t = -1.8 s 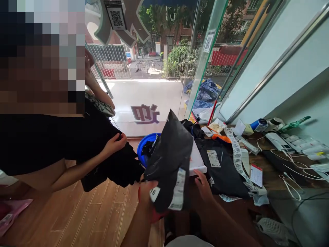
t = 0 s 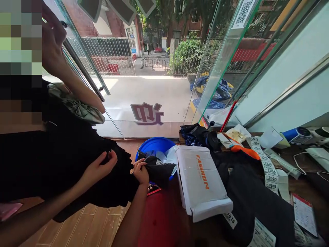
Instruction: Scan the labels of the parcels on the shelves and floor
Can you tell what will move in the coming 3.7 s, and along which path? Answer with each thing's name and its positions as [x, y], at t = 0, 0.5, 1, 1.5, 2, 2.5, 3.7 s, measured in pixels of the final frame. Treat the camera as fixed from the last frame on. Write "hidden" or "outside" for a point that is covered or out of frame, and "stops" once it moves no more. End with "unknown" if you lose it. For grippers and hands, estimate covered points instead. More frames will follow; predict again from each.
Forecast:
small black plastic mailer bag: [158, 169] [161, 185] [164, 197] [165, 197] [160, 163] [164, 154] hidden
large black mailer parcel: [257, 209] [257, 209] [257, 209] [257, 209] [257, 209] [257, 209] [279, 181]

